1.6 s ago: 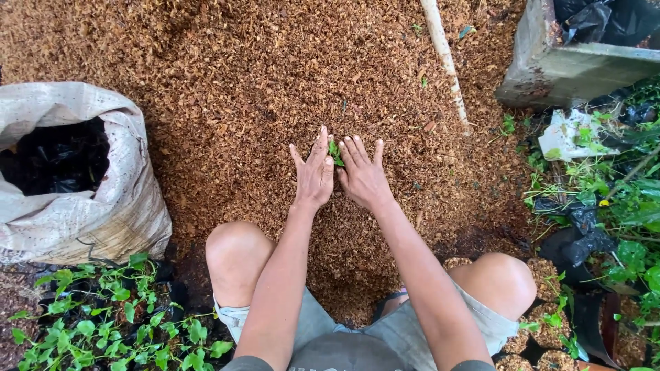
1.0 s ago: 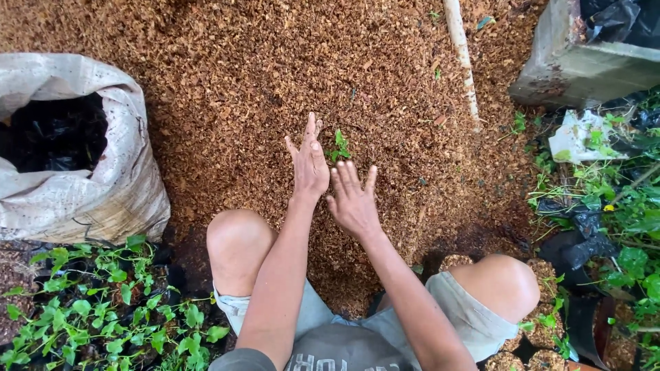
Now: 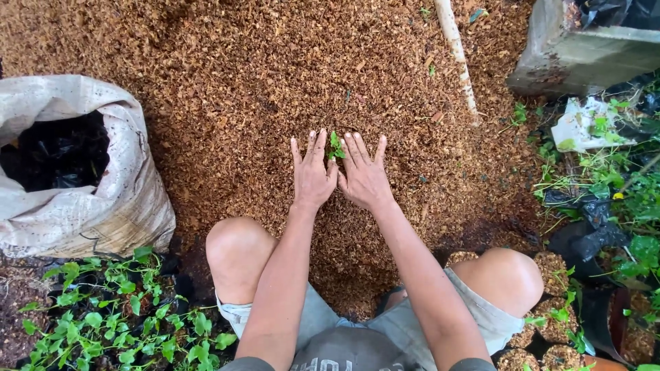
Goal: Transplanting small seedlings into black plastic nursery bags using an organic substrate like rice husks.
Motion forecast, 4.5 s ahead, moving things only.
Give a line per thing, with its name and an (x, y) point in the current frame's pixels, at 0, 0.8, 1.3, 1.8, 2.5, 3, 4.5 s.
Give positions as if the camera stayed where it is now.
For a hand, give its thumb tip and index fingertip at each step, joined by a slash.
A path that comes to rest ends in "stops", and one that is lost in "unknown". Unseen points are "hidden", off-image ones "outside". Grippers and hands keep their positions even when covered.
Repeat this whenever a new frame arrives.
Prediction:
black nursery bag with green seedling: (336, 153) (336, 153) (336, 153) (337, 155) (372, 139) (560, 191) outside
left hand: (330, 162)/(323, 130) (334, 160)/(325, 119) (294, 150)/(299, 140) (323, 149)/(310, 143) (327, 140)/(330, 120) (320, 140)/(338, 133) (372, 179)/(384, 176)
right hand: (339, 170)/(342, 140) (345, 164)/(347, 135) (372, 170)/(365, 168) (357, 165)/(359, 174) (391, 163)/(382, 159) (577, 247)/(558, 229) outside

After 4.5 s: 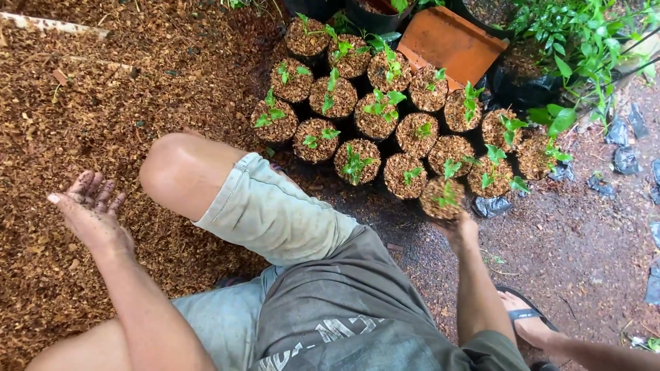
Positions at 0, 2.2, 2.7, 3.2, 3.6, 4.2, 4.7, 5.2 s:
black plastic nursery bag: hidden hidden hidden hidden hidden outside (0, 206) (36, 187)
right hand: (459, 215)/(451, 211) (149, 88)/(141, 70) (154, 91)/(156, 79) (167, 86)/(163, 85) (173, 78)/(175, 75) (113, 90)/(128, 88) (29, 149)/outside (38, 166)/(57, 166)

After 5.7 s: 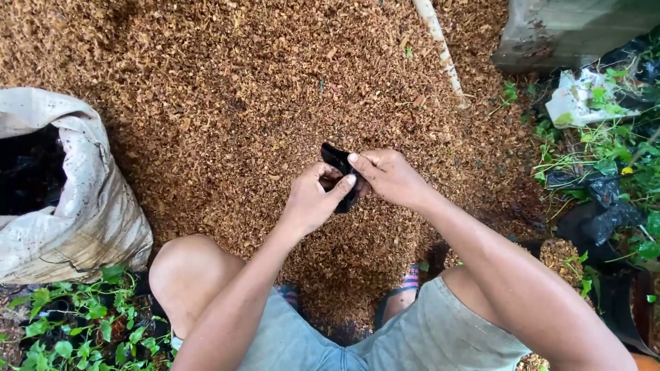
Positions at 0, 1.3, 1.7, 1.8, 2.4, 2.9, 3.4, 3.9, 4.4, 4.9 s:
black plastic nursery bag: (339, 177) (354, 158) (358, 173) (358, 176) (298, 175) (309, 173) (310, 173) (302, 173) (305, 177) (315, 177)
wooden-handled garden trowel: hidden hidden hidden hidden hidden hidden (379, 109) (365, 97) (423, 132) (477, 147)
left hand: (355, 182)/(344, 182) (340, 182)/(334, 171) (340, 189)/(340, 175) (338, 191)/(343, 174) (287, 184)/(285, 162) (287, 187)/(285, 165) (291, 184)/(289, 161) (281, 183)/(279, 161) (285, 185)/(283, 161) (288, 187)/(288, 164)
right hand: (353, 155)/(353, 179) (342, 183)/(348, 171) (345, 183)/(351, 183) (345, 184)/(351, 185) (438, 107)/(438, 113) (423, 126)/(431, 128) (354, 153)/(376, 142) (367, 141)/(386, 119) (395, 170)/(407, 164) (438, 168)/(450, 169)

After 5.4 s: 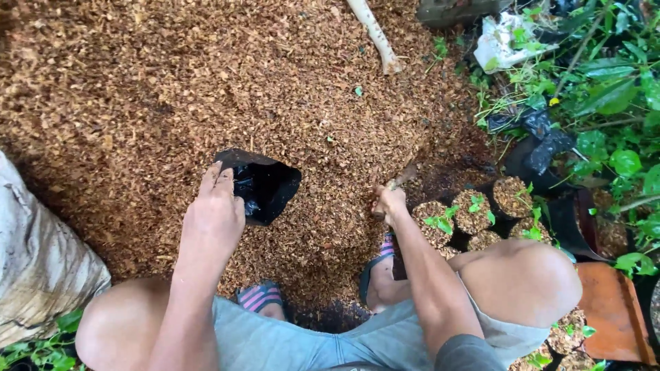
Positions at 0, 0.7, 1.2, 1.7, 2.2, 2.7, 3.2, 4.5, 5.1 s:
black plastic nursery bag: (260, 187) (275, 182) (279, 181) (279, 184) (265, 189) (267, 186) (184, 198) (167, 182) (170, 196)
wooden-handled garden trowel: (397, 183) (404, 130) (387, 199) (331, 129) (407, 180) (334, 135) (357, 51) (348, 107) (348, 107)
left hand: (234, 202)/(228, 178) (245, 191)/(243, 164) (247, 196)/(245, 173) (246, 193)/(247, 169) (231, 199)/(232, 173) (232, 198)/(235, 171) (152, 220)/(144, 193) (129, 202)/(117, 168) (139, 207)/(128, 177)
right hand: (380, 191)/(383, 191) (376, 165)/(384, 162) (372, 203)/(374, 201) (321, 177)/(331, 160) (391, 186)/(397, 187) (331, 173)/(335, 162) (332, 89)/(349, 69) (299, 134)/(309, 110) (275, 175)/(268, 159)

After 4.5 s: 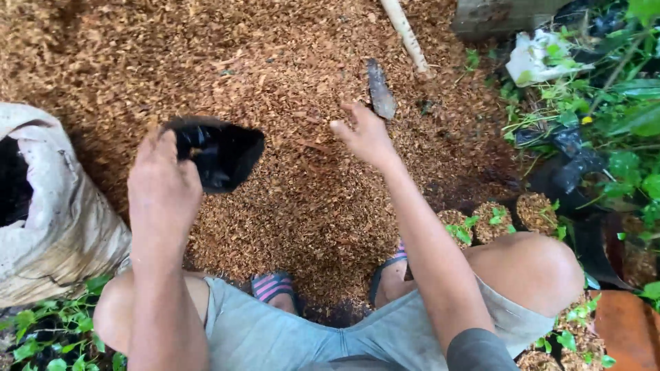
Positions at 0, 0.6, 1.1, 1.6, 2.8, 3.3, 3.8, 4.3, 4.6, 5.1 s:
black plastic nursery bag: (214, 154) (213, 168) (261, 164) (267, 159) (253, 147) (260, 165) (258, 172) (258, 171) (256, 169) (222, 158)
left hand: (179, 168)/(172, 134) (183, 175)/(177, 146) (242, 171)/(236, 138) (247, 172)/(240, 140) (216, 160)/(207, 119) (239, 175)/(234, 144) (232, 175)/(232, 145) (232, 174)/(233, 149) (223, 177)/(220, 153) (194, 167)/(196, 140)
right hand: (334, 125)/(345, 104) (303, 164)/(298, 147) (271, 132)/(272, 119) (247, 114)/(254, 126) (310, 190)/(309, 162) (293, 139)/(289, 113) (264, 170)/(255, 163) (262, 174)/(258, 171) (266, 97)/(262, 94) (304, 177)/(296, 147)

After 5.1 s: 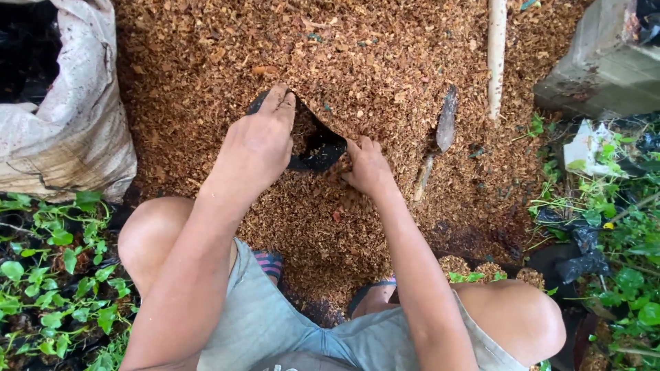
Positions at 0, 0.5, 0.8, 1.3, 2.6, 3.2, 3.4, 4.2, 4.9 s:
black plastic nursery bag: (307, 134) (357, 159) (347, 157) (352, 157) (363, 158) (367, 130) (367, 131) (364, 142) (375, 158)
left hand: (276, 132)/(288, 104) (325, 154)/(335, 124) (325, 156)/(335, 128) (325, 157)/(333, 139) (331, 133)/(322, 117) (330, 159)/(327, 142) (345, 175)/(329, 141) (316, 174)/(312, 142) (345, 155)/(337, 121)
right hand: (344, 174)/(348, 142) (405, 140)/(416, 120) (373, 148)/(382, 109) (344, 166)/(340, 160) (405, 155)/(400, 177) (372, 173)/(375, 164) (358, 179)/(372, 164) (380, 184)/(383, 169) (414, 159)/(414, 142)

